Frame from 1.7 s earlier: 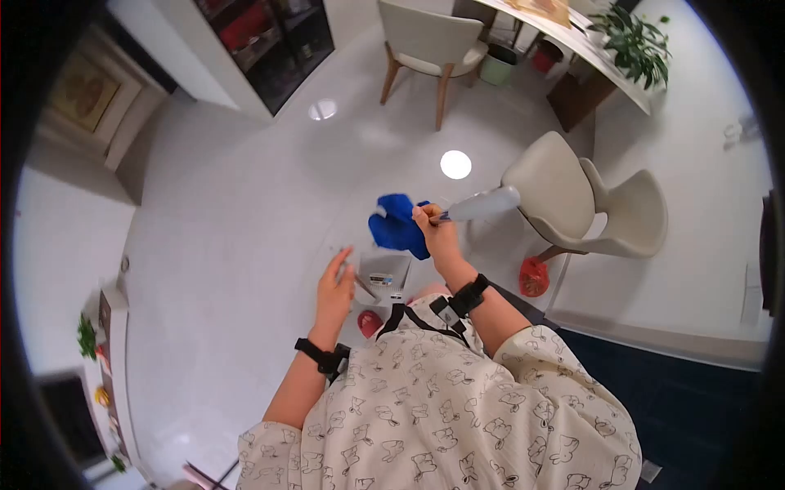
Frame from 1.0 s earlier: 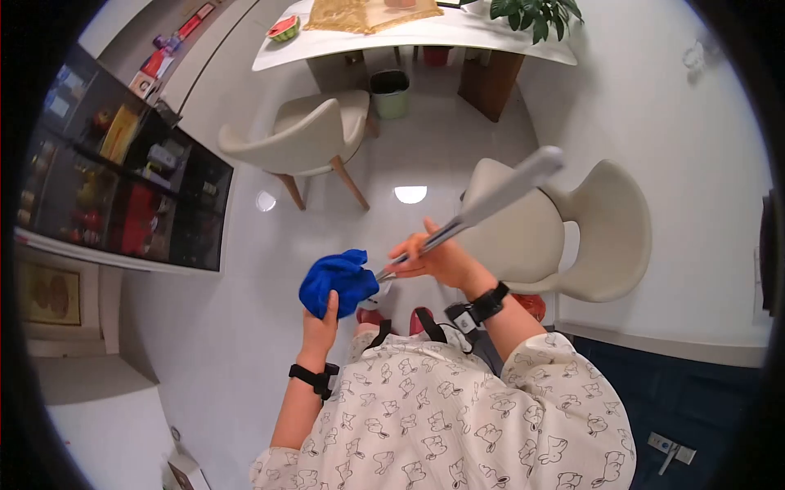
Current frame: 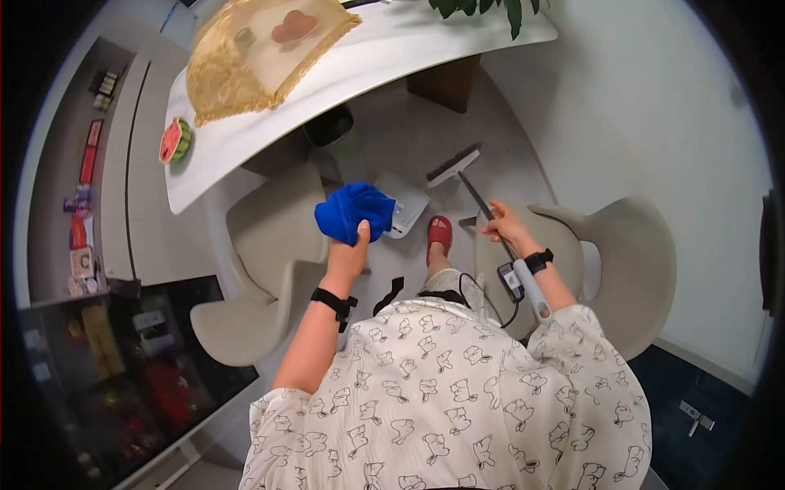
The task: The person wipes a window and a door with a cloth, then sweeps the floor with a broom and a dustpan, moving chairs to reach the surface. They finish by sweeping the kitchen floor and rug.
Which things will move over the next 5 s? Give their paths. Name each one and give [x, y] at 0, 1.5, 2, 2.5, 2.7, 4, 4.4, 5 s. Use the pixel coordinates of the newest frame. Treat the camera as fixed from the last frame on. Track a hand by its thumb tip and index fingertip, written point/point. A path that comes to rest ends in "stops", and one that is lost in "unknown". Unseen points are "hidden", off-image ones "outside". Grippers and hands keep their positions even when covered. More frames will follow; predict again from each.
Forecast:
blue cloth: [353, 212] [364, 266] [281, 342] [361, 267] [367, 260] [380, 253] [371, 257] [358, 282]
gray long-handled broom: [487, 214] [496, 213] [516, 175] [520, 150] [506, 162] [514, 116] [524, 134] [512, 183]
gray long-handled dustpan: [401, 206] [401, 187] [401, 187] [416, 173] [416, 168] [427, 158] [421, 167] [393, 193]
left hand: [364, 222]/[362, 215] [301, 251]/[338, 234] [349, 296]/[320, 280] [362, 247]/[337, 256] [363, 244]/[336, 251] [372, 243]/[345, 248] [370, 243]/[345, 249] [352, 265]/[333, 268]
right hand: [489, 227]/[492, 201] [489, 228]/[488, 229] [518, 209]/[517, 210] [527, 194]/[529, 188] [529, 218]/[528, 204] [549, 164]/[544, 148] [544, 186]/[542, 173] [511, 220]/[511, 213]

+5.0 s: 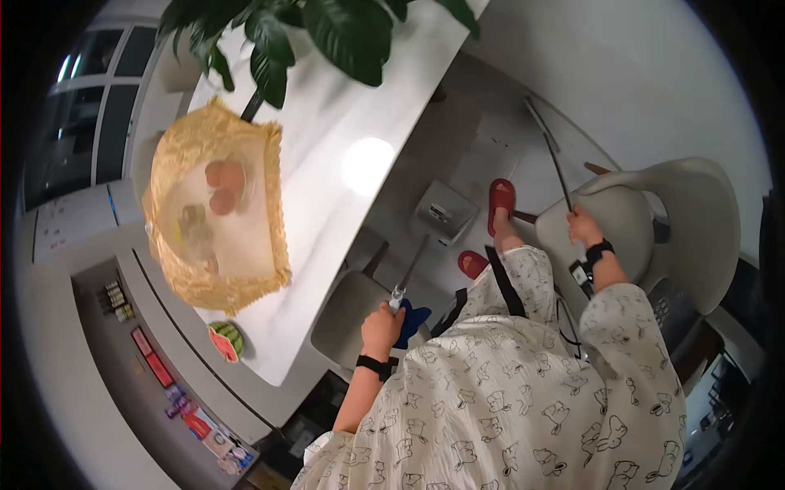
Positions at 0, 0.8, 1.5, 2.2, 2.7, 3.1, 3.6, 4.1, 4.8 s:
blue cloth: [411, 323] [387, 328] [367, 324] [354, 338] [363, 331] [363, 356] [352, 370] [349, 439] [379, 455]
gray long-handled broom: [561, 178] [507, 202] [484, 199] [426, 265] [425, 269] [343, 310] [317, 371] [333, 435] [366, 453]
gray long-handled dustpan: [442, 213] [425, 236] [408, 238] [384, 260] [384, 267] [366, 299] [361, 318] [333, 368] [360, 403]
beige chair with wooden legs: [644, 229] [644, 229] [644, 229] [644, 229] [644, 229] [644, 229] [644, 229] [470, 263] [470, 259]
left hand: [402, 310]/[387, 314] [380, 319]/[367, 322] [358, 315]/[347, 320] [341, 332]/[336, 333] [349, 323]/[344, 329] [352, 343]/[348, 350] [338, 370]/[338, 376] [321, 442]/[329, 448] [355, 460]/[362, 467]
right hand: [566, 221]/[566, 211] [536, 240]/[536, 226] [540, 233]/[528, 218] [467, 278]/[467, 266] [454, 279]/[452, 268] [349, 330]/[345, 331] [317, 388]/[319, 384] [487, 322]/[490, 313] [495, 349]/[501, 323]

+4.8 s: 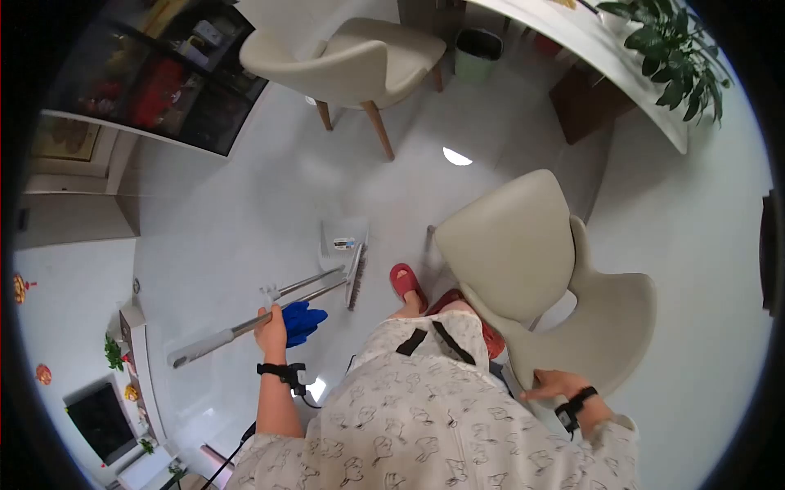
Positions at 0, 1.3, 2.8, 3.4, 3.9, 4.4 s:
blue cloth: [302, 322] [320, 290] [355, 326] [415, 292] [398, 273] [392, 283]
gray long-handled broom: [292, 305] [310, 273] [344, 308] [453, 254] [559, 273] [587, 206]
gray long-handled dustpan: [343, 244] [369, 206] [366, 215] [449, 206] [478, 209] [501, 212]
beige chair with wooden legs: [542, 282] [583, 205] [730, 339] stops
left hand: [274, 302]/[268, 309] [292, 275]/[289, 279] [334, 314]/[326, 323] [411, 286]/[396, 284] [392, 254]/[375, 250] [385, 269]/[365, 266]
right hand: [524, 395]/[536, 376] [600, 252]/[615, 242] [383, 291]/[381, 279] [452, 273]/[449, 271] [555, 289]/[552, 293] [580, 225]/[577, 226]

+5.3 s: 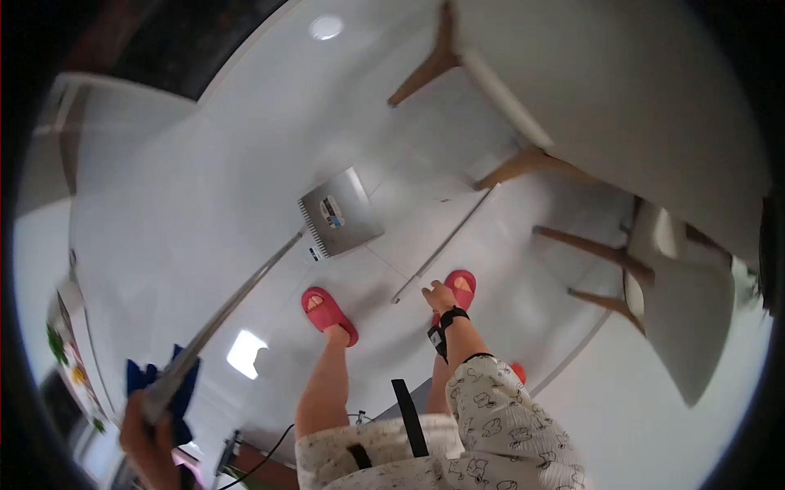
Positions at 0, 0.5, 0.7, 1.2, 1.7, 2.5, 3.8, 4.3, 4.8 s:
blue cloth: [166, 390] [138, 417] [146, 424] [160, 406] [128, 455] [148, 421] [111, 400] [159, 487] outside
gray long-handled broom: [449, 240] [462, 227] [476, 227] [554, 287] [499, 402] [493, 331] [337, 390] [475, 389] [572, 448]
gray long-handled dustpan: [339, 214] [337, 221] [336, 221] [268, 246] [154, 431] [278, 332] [158, 354] [255, 465] outside
left hand: [159, 420]/[143, 397] [307, 329]/[309, 331] [223, 401]/[220, 398] [145, 410]/[124, 393] [141, 449]/[121, 439] [138, 412]/[118, 401] [100, 381]/[86, 370] [144, 470]/[122, 455] outside
right hand: [421, 289]/[430, 286] [420, 264]/[432, 268] [441, 265]/[448, 264] [551, 354]/[561, 334] [518, 473]/[522, 457] [501, 398]/[505, 379] [423, 481]/[428, 452] [498, 458]/[504, 429] outside/[573, 487]

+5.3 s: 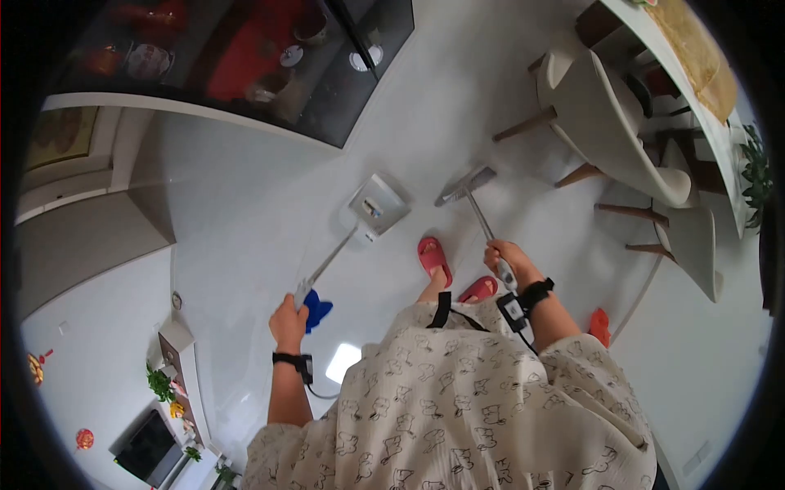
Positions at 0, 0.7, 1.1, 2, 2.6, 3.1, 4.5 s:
blue cloth: [315, 310] [377, 351] [398, 299] [444, 188] [478, 81] [564, 12] [589, 26]
gray long-handled broom: [483, 224] [535, 169] [543, 158] [574, 125] [582, 211] [622, 188] [592, 124]
gray long-handled dustpan: [378, 207] [464, 201] [501, 131] [540, 96] [545, 29] outside outside
left hand: [304, 307]/[292, 303] [356, 351]/[346, 350] [377, 289]/[360, 285] [437, 169]/[414, 170] [470, 56]/[448, 62] outside outside
right hand: [492, 242]/[499, 250] [536, 183]/[541, 193] [543, 162]/[547, 171] [577, 139]/[581, 146] [572, 218]/[567, 222] [624, 222]/[624, 229] [606, 157]/[605, 154]

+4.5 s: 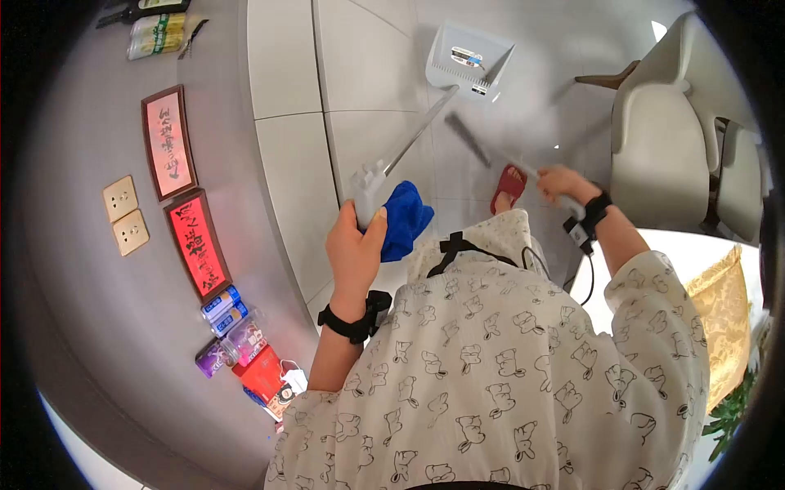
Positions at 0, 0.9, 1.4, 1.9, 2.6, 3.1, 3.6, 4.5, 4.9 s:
blue cloth: [404, 220] [370, 229] [387, 195] [384, 188] [338, 259] [442, 278] [474, 291] [445, 229] [707, 93]
gray long-handled broom: [525, 169] [541, 259] [529, 158] [554, 163] [583, 194] [568, 211] [679, 199] [638, 243] hidden
gray long-handled dustpan: [469, 61] [437, 119] [440, 119] [465, 119] [468, 145] [581, 70] [577, 89] [566, 112] [718, 80]
left hand: [383, 210]/[367, 216] [356, 215]/[344, 223] [385, 184]/[371, 185] [379, 178]/[364, 177] [327, 247]/[316, 240] [417, 260]/[398, 250] [453, 269]/[441, 268] [435, 208]/[413, 196] [711, 79]/[699, 65]
right hand: [543, 199]/[545, 194] [546, 282]/[544, 286] [539, 181]/[539, 185] [554, 198]/[559, 182] [582, 244]/[583, 222] [590, 254]/[582, 246] [683, 225]/[680, 226] [635, 262]/[634, 276] [747, 151]/[745, 150]

